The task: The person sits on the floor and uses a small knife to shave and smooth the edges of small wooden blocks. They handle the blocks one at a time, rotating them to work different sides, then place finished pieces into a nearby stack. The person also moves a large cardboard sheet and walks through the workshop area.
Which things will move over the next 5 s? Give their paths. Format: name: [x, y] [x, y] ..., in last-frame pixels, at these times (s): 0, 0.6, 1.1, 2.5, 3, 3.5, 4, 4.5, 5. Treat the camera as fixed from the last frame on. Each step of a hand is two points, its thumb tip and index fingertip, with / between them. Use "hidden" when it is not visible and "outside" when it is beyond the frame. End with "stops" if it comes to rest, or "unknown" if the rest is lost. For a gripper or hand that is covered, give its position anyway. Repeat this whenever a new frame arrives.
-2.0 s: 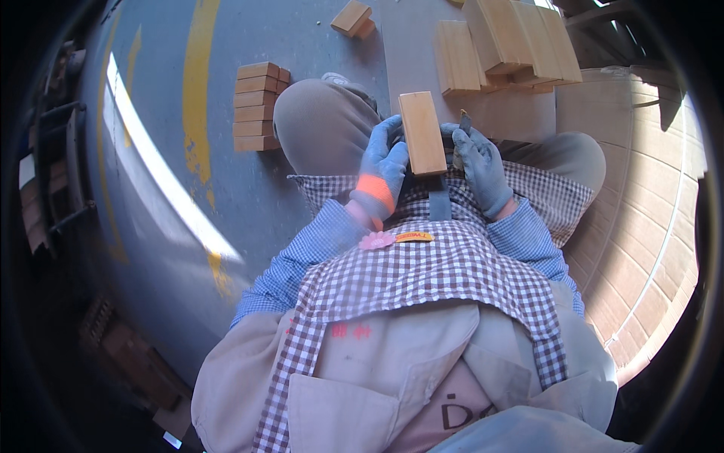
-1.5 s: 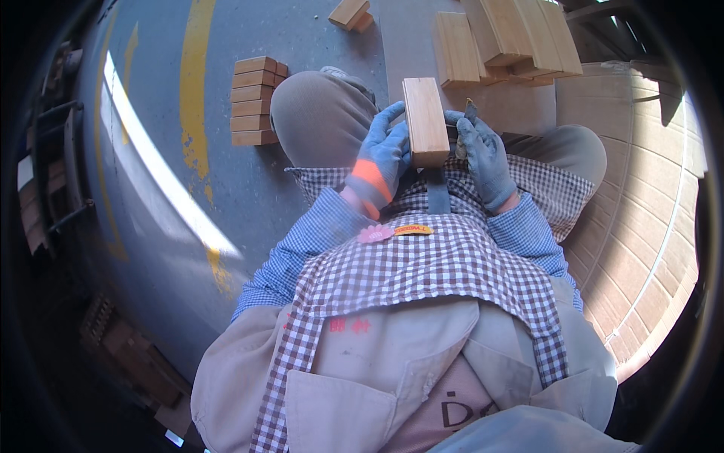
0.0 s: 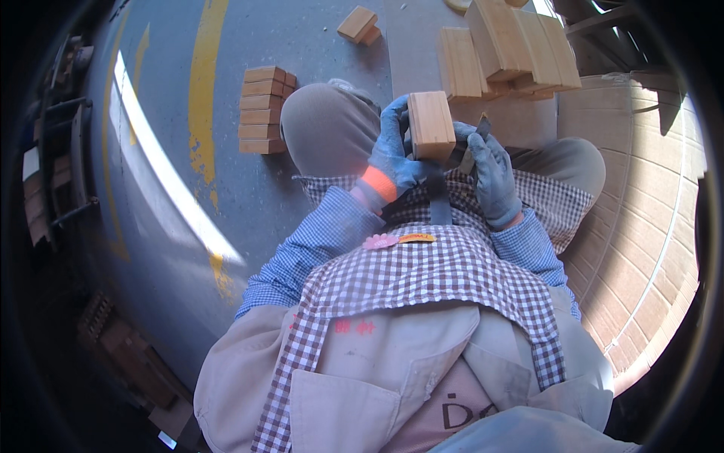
wooden block: [431, 126] outside hidden [455, 9] stops
wooden block: [500, 39] [500, 39] [500, 39] [499, 38] [464, 94] [426, 132] [425, 133] [432, 124] [429, 128]
small knife: [475, 142] [495, 145] [613, 88] [546, 135] [509, 144] [469, 159] [471, 163] [473, 136] [469, 138]
round jar lid: [457, 5] [457, 5] [459, 1] outside hidden hidden hidden hidden hidden
left hand: [444, 168]/[412, 98] outside outside [460, 7]/outside [434, 64]/[442, 52] [403, 124]/[417, 117] [395, 127]/[427, 130] [441, 170]/[421, 110] [441, 167]/[420, 106]
right hand: [474, 136]/[453, 127] [497, 135]/[476, 130] [621, 81]/[606, 69] [549, 126]/[535, 115] [500, 145]/[488, 138] [463, 158]/[450, 164] [469, 159]/[451, 161] [467, 139]/[453, 128] [464, 142]/[453, 129]

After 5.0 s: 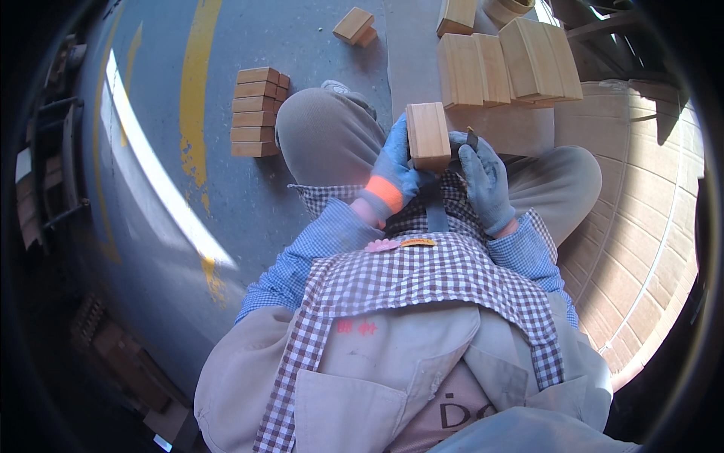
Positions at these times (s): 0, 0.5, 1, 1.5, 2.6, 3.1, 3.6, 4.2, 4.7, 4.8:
wooden block: [429, 136] [422, 155] [425, 143] [425, 147] [437, 141] [435, 140] [398, 33] outside outside outside
small knife: [469, 147] [463, 146] [467, 153] [467, 155] [482, 159] [479, 157] [485, 151] stops
left hand: [440, 176]/[420, 113] [425, 167]/[411, 136] [402, 146]/[404, 136] [418, 164]/[415, 145] [436, 182]/[419, 119] [447, 184]/[419, 118] [408, 32]/[378, 30] [414, 62]/outside [432, 29]/outside [440, 27]/outside
right hand: [464, 151]/[453, 137] [456, 152]/[444, 140] [461, 156]/[449, 143] [463, 158]/[448, 147] [476, 163]/[462, 148] [475, 158]/[459, 144] [486, 146]/[466, 135] stops

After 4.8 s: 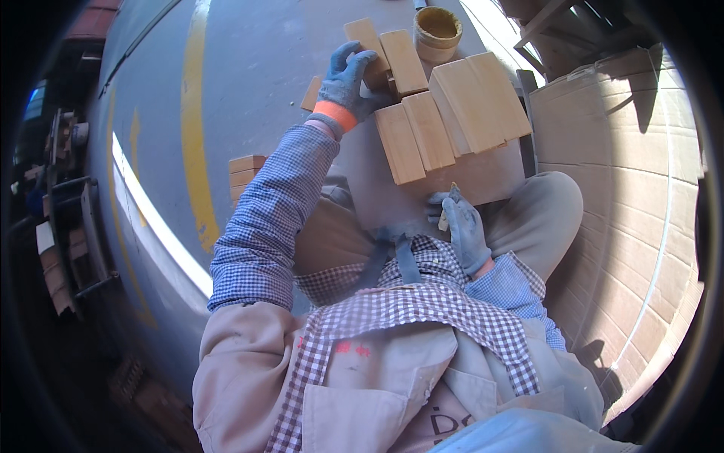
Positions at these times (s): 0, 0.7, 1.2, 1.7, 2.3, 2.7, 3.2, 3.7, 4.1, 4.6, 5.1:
wooden block: [366, 49] [375, 72] [375, 72] [375, 72] [375, 72] [375, 72] [375, 72] hidden hidden hidden hidden
wooden block: [399, 144] [400, 180] [385, 212] [381, 219] [388, 204] [386, 204] [384, 229] stops
small knife: [449, 204] [434, 209] [433, 237] [439, 237] [437, 204] [435, 205] [430, 210] [429, 219] [433, 216] [434, 214] [438, 208]
left hand: [381, 89]/[374, 55] [375, 151]/[380, 141] [377, 201]/[389, 192] [369, 207]/[401, 202] [405, 235]/[379, 176] [405, 232]/[380, 176] [383, 236]/[381, 205] [376, 220]/[379, 209] [377, 220]/[381, 208] [369, 216]/[391, 204] [398, 245]/[379, 212]
right hand: [446, 202]/[433, 200] [432, 215]/[423, 209] [427, 241]/[415, 229] [433, 234]/[419, 226] [431, 206]/[417, 198] [429, 208]/[416, 198] [423, 213]/[409, 203] [423, 221]/[410, 213] [426, 219]/[412, 211] [427, 219]/[414, 212] [429, 217]/[421, 205]

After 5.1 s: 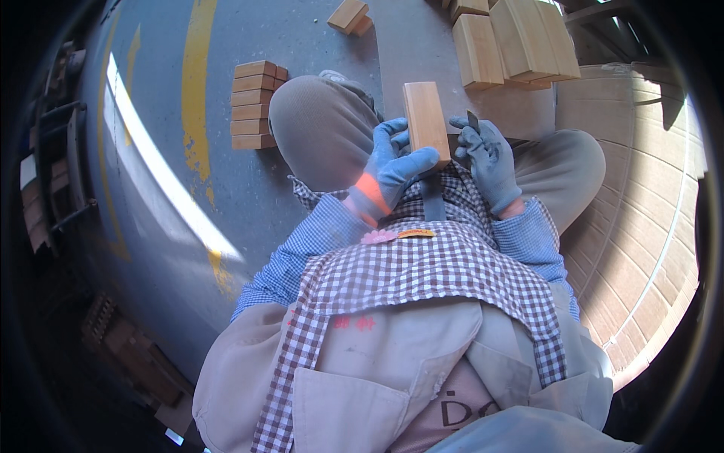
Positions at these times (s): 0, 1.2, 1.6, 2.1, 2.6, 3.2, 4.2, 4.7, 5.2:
wooden block: [427, 123] [424, 114] [425, 113] [424, 114] [425, 114] [425, 115] [426, 116] [433, 114] [437, 112]
small knife: [474, 129] [438, 120] [432, 120] [431, 131] [431, 120] [430, 126] [460, 106] [473, 125] [472, 126]
left hand: [431, 153]/[408, 122] [425, 150]/[405, 118] [427, 149]/[403, 118] [427, 149]/[404, 118] [426, 148]/[405, 119] [426, 150]/[406, 121] [425, 146]/[407, 122] [448, 153]/[415, 103] [443, 152]/[414, 101]
right hand: [464, 135]/[455, 122] [448, 130]/[439, 112] [447, 130]/[432, 111] [443, 136]/[427, 122] [446, 129]/[430, 112] [444, 135]/[429, 118] [465, 106]/[454, 103] [481, 114]/[461, 109] [481, 119]/[462, 113]

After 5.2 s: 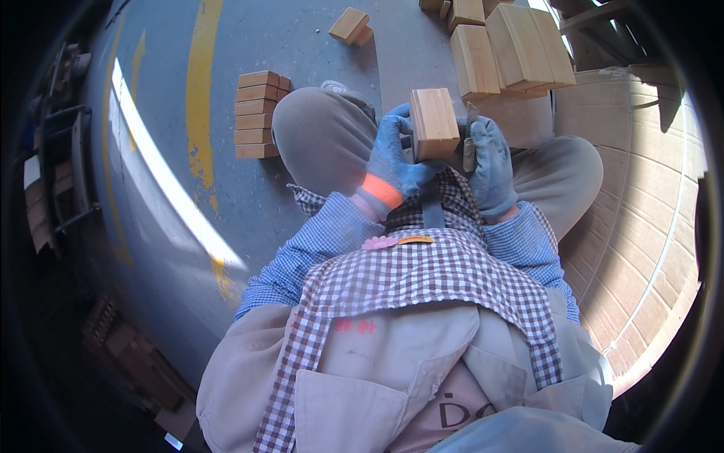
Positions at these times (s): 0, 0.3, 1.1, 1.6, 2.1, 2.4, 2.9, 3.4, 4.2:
wooden block: [434, 123] [419, 101] outside stops
wooden block: [475, 61] [475, 61] [475, 61] [450, 109] [433, 125] stops
small knife: [469, 136] [471, 130] [493, 120] [482, 144] [471, 145] stops
left hand: [442, 162]/[412, 112] [435, 134]/[398, 93] [426, 48]/[423, 43] [428, 121]/[428, 114] [441, 168]/[441, 140] [436, 157]/[431, 131] [441, 170]/[435, 135] [442, 171]/[435, 138] [436, 148]/[420, 141]
right hand: [477, 130]/[460, 124] [477, 122]/[461, 120] [493, 121]/[489, 109] [483, 133]/[471, 134] [471, 133]/[457, 135] [472, 127]/[456, 129] [474, 138]/[463, 135] stops

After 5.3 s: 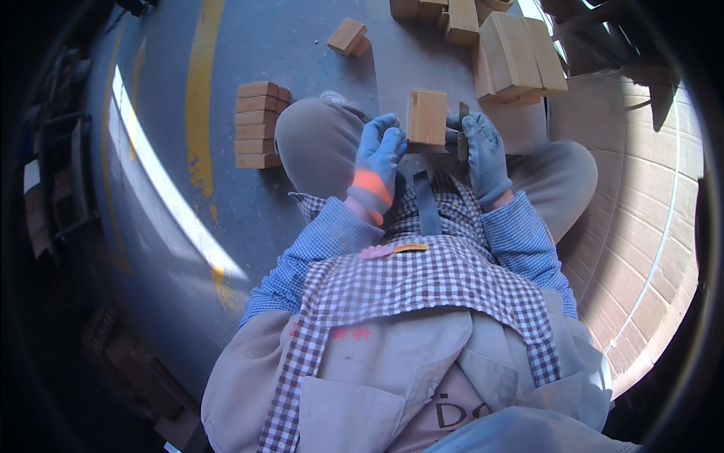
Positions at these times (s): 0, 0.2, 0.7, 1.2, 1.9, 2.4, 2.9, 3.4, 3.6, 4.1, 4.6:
wooden block: [427, 118] [427, 118] [427, 118] [421, 109] [436, 113] [439, 105] [439, 105] hidden hidden hidden hidden
small knife: [463, 130] [463, 127] [464, 113] [466, 119] [468, 137] [471, 130] hidden hidden hidden hidden hidden
left hand: [397, 130]/[394, 118] [399, 127]/[395, 117] [420, 148]/[391, 99] [411, 85]/[412, 82] [430, 141]/[420, 96] [354, 154]/[329, 107] [198, 277]/[193, 268] [104, 250]/[109, 247] [126, 266]/[133, 264] unknown
right hand: [467, 120]/[452, 122] [468, 115]/[455, 118] [468, 101]/[460, 103] [464, 107]/[460, 108] [473, 138]/[471, 123] [549, 181]/[541, 166] [550, 215]/[543, 209] [405, 6]/[400, 14] outside [341, 2]/[331, 13] unknown

